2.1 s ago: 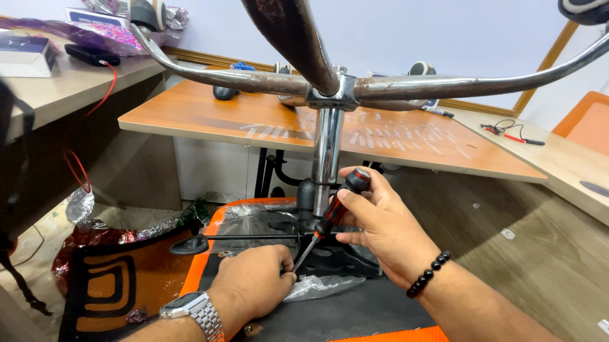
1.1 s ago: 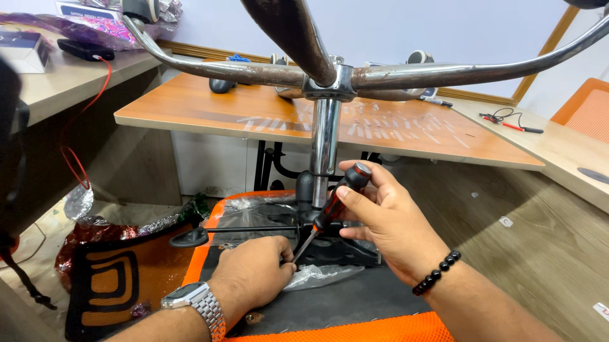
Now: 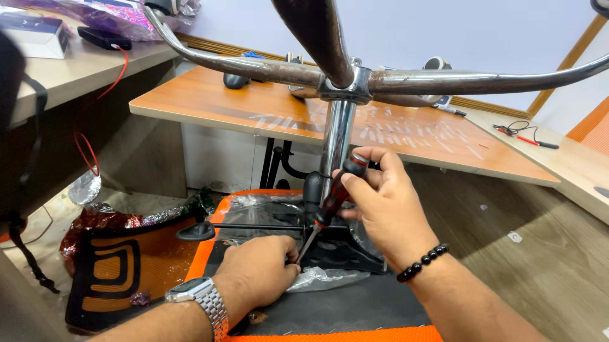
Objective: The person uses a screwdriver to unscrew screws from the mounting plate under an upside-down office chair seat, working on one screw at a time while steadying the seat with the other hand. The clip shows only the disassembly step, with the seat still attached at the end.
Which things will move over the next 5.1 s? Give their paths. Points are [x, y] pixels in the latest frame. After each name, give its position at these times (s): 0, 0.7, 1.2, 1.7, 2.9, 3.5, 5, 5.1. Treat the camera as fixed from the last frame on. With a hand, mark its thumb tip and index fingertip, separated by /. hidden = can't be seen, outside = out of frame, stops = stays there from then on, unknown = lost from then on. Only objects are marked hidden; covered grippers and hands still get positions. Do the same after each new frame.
red and black screwdriver: [333, 201] [333, 204] [326, 202] [334, 199] [321, 198] [337, 205] [335, 203] [340, 205]
right hand: [347, 174]/[353, 156] [345, 181]/[350, 167] [336, 179]/[338, 164] [360, 168]/[347, 157] [327, 167]/[328, 152] [343, 178]/[358, 170] [341, 176]/[341, 161] [348, 178]/[349, 160]

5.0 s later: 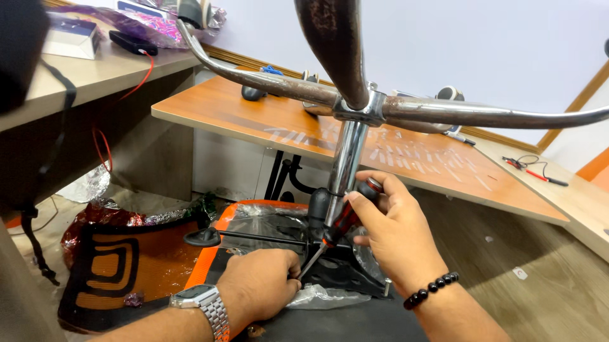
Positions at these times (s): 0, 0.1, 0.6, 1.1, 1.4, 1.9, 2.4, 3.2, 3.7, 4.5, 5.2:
red and black screwdriver: [343, 221] [348, 224] [346, 224] [349, 222] [336, 214] [329, 209] [324, 210] [303, 209] [305, 207] [330, 216] [328, 216]
left hand: [295, 288]/[292, 282] [295, 289]/[291, 284] [297, 288]/[293, 284] [299, 288]/[295, 284] [299, 289]/[295, 283] [298, 283]/[295, 272] [302, 287]/[296, 283] [308, 280]/[296, 286] [306, 281]/[288, 289] [301, 292]/[292, 286] [296, 291]/[289, 286]
right hand: [351, 195]/[353, 181] [358, 198]/[361, 180] [356, 195]/[369, 182] [355, 193]/[368, 179] [342, 185]/[355, 172] [338, 176]/[338, 169] [333, 180]/[333, 165] [450, 232]/[426, 252] [379, 200]/[364, 214] [325, 199]/[336, 201] [346, 199]/[334, 190]

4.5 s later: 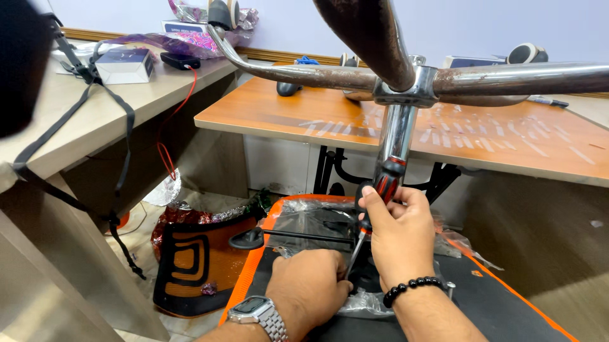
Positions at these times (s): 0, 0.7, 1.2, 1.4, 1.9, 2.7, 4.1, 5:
red and black screwdriver: [374, 209] [372, 209] [369, 207] [374, 211] [368, 206] [380, 207] [364, 201] [364, 204]
right hand: [367, 191]/[380, 192] [390, 189]/[376, 180] [384, 180]/[376, 170] [409, 176]/[366, 182] [404, 154]/[364, 203] [425, 163]/[381, 195] [402, 162]/[360, 195] [395, 165]/[363, 190]

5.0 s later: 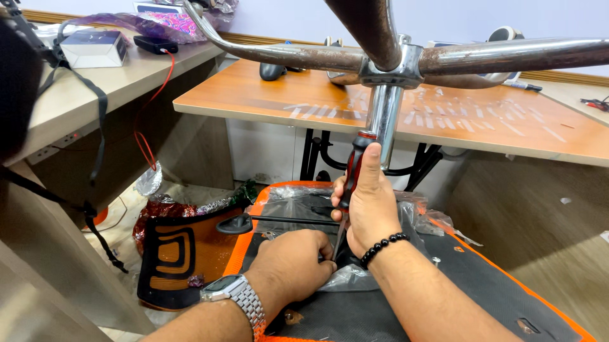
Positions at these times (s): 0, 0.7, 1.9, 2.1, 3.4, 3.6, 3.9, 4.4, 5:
red and black screwdriver: [349, 187] [351, 187] [354, 189] [351, 187] [360, 192] [365, 192] [367, 192] [369, 190] [417, 184]
left hand: [332, 270]/[326, 264] [332, 268]/[326, 260] [332, 269]/[326, 263] [332, 270]/[323, 265] [330, 268]/[326, 261] [330, 268]/[326, 262] [332, 267]/[326, 262] [332, 265]/[322, 261] [330, 257]/[334, 260]
right hand: [378, 146]/[347, 173] [383, 149]/[343, 181] [379, 152]/[352, 167] [380, 151]/[345, 166] [380, 148]/[365, 171] [369, 164]/[365, 173] [359, 179]/[361, 182] [368, 178]/[363, 172] [416, 170]/[424, 159]

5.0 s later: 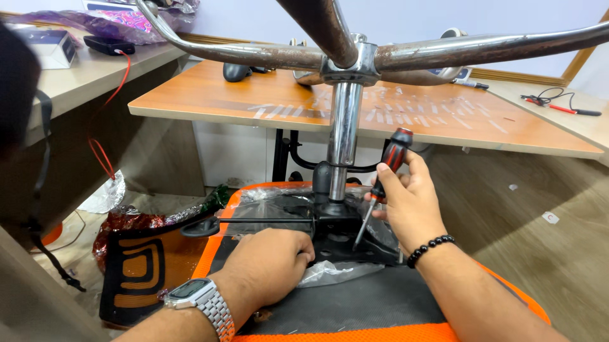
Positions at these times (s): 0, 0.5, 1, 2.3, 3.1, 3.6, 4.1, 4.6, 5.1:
red and black screwdriver: [383, 181] [429, 185] [440, 185] [450, 181] [420, 173] [422, 174] [434, 176] [419, 173] [430, 178]
left hand: [303, 259]/[307, 261] [315, 265]/[324, 258] [358, 264]/[363, 265] [408, 263]/[398, 262] [406, 264]/[395, 264] [402, 264]/[395, 263] [401, 265]/[398, 264] [400, 264]/[397, 263] [399, 266]/[396, 268]
right hand: [380, 167]/[387, 156] [434, 169]/[432, 162] [443, 169]/[447, 157] [452, 167]/[471, 147] [411, 171]/[410, 157] [405, 175]/[410, 172] [403, 177]/[415, 176] [390, 176]/[403, 173] [397, 187]/[408, 178]

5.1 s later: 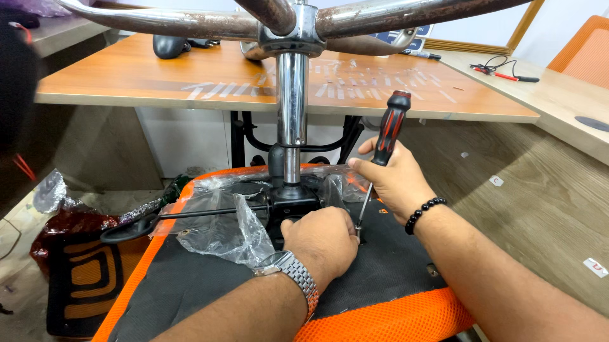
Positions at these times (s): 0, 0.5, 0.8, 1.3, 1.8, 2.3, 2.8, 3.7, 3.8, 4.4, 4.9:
red and black screwdriver: [383, 152] [364, 149] [369, 152] [373, 152] [374, 151] [373, 151] [373, 152] [384, 155] [380, 153] stops
right hand: [351, 164]/[361, 153] [345, 164]/[352, 151] [368, 158]/[357, 157] [378, 152]/[360, 158] [380, 148]/[359, 153] [380, 148]/[356, 157] [384, 148]/[356, 156] [363, 158]/[365, 160] [382, 154]/[364, 161] [386, 154]/[361, 161] [386, 150]/[361, 158]

